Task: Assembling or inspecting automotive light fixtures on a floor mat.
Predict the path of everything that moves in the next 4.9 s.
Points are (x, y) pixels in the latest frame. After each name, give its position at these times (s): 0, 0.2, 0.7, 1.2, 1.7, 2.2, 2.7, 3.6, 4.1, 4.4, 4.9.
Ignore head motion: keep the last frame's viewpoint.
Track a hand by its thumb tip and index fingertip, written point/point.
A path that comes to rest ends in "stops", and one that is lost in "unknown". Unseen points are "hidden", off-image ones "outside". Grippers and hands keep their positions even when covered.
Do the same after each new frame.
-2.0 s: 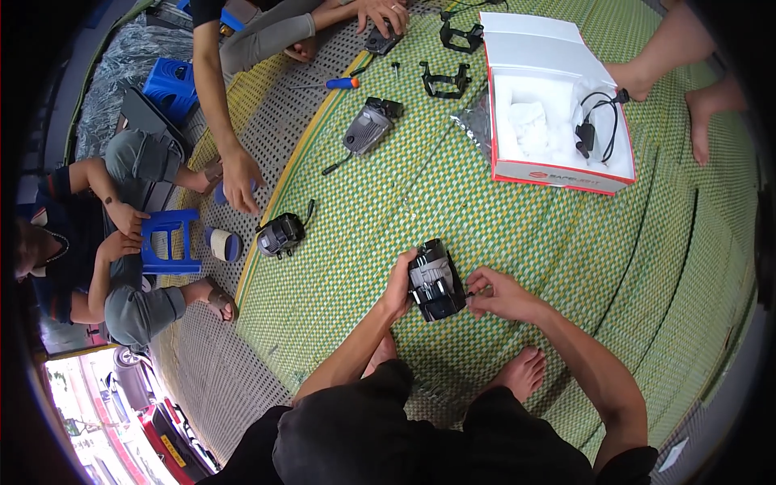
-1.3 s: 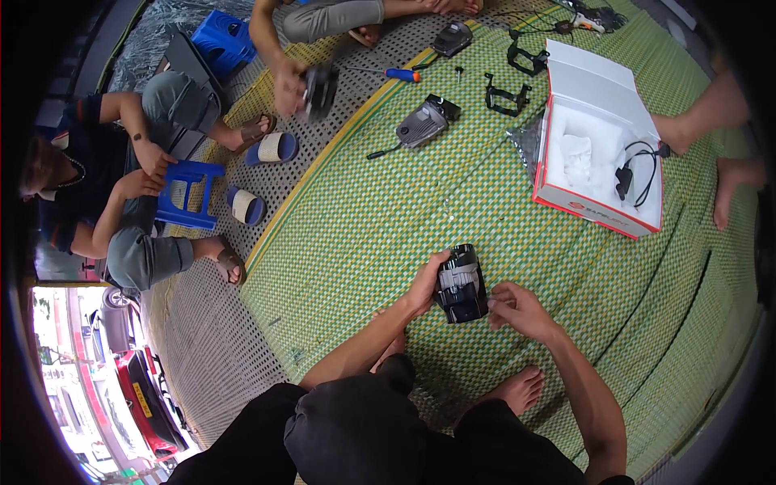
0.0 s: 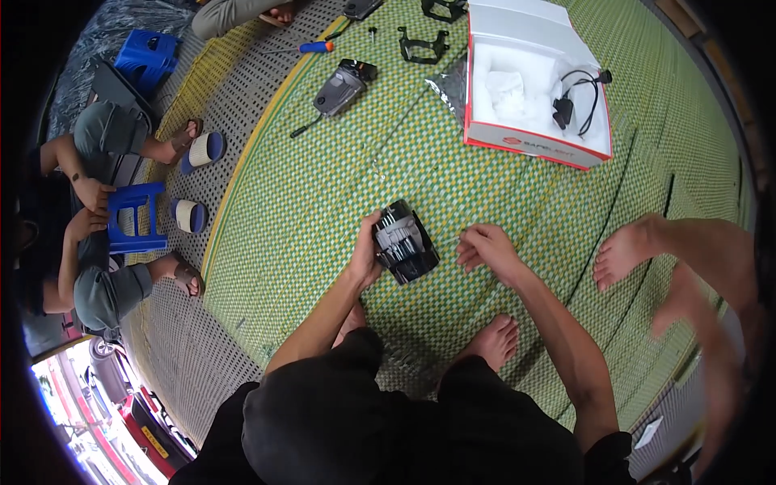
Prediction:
gray and black LED light fixture: (400, 238) (395, 232) (386, 229) (397, 230) (400, 232) (399, 240) (391, 238) (403, 259) (415, 269) (407, 259) (401, 238)
black mounting bracket: (422, 258) (420, 244) (410, 239) (421, 250) (426, 253) (423, 245) (415, 247) (420, 277) (430, 290) (424, 278) (424, 252)
left hand: (376, 211)/(407, 217) (363, 208)/(397, 208) (344, 207)/(389, 207) (389, 224)/(399, 217) (417, 255)/(398, 211) (419, 267)/(400, 215) (362, 221)/(389, 219) (388, 223)/(405, 235) (416, 238)/(425, 251) (408, 226)/(417, 239) (391, 209)/(404, 216)
right hand: (464, 234)/(458, 244) (477, 213)/(477, 226) (426, 245)/(422, 236) (438, 247)/(434, 235) (435, 241)/(425, 233) (427, 245)/(426, 241) (431, 251)/(431, 241) (445, 279)/(429, 258) (448, 309)/(450, 300) (439, 293)/(433, 282) (431, 265)/(426, 253)

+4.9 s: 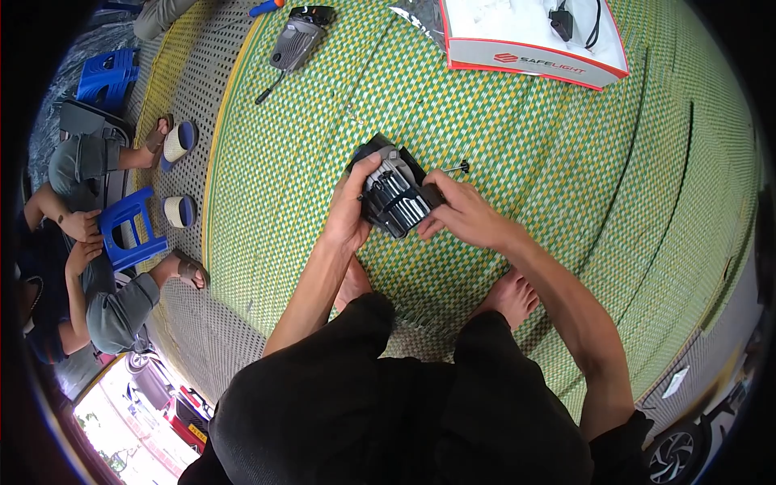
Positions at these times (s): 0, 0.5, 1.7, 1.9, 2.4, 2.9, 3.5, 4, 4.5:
gray and black LED light fixture: (392, 188) (394, 206) (382, 181) (386, 180) (383, 181) (336, 179) (306, 191) (306, 171) (337, 170)
black mounting bracket: (421, 200) (418, 218) (414, 192) (420, 193) (417, 196) (368, 180) (339, 191) (333, 170) (370, 175)
long bolt with black knob: (461, 167) (461, 167) (461, 167) (461, 167) (461, 167) (457, 167) (430, 106) (386, 77) (386, 77)
left hand: (373, 157)/(392, 162) (368, 167)/(397, 178) (367, 171)/(369, 162) (374, 174)/(368, 161) (374, 178)/(359, 161) (298, 174)/(323, 160) (263, 188)/(295, 170) (269, 168)/(302, 151) (326, 172)/(329, 156)
right hand: (432, 214)/(424, 201) (440, 229)/(427, 214) (426, 203)/(423, 189) (431, 197)/(427, 188) (438, 196)/(435, 183) (456, 181)/(458, 170) (437, 114)/(436, 105) (405, 89)/(396, 45) (346, 211)/(368, 159)

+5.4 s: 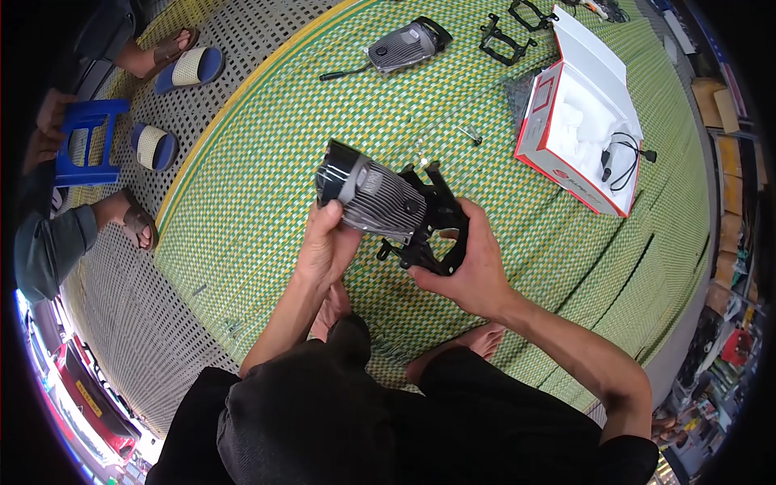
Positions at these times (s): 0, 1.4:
gray and black LED light fixture: (371, 194) (336, 182)
black mounting bracket: (434, 230) (478, 235)
left hand: (329, 203)/(357, 172) (305, 186)/(326, 167)
right hand: (415, 273)/(453, 200) (476, 266)/(493, 216)

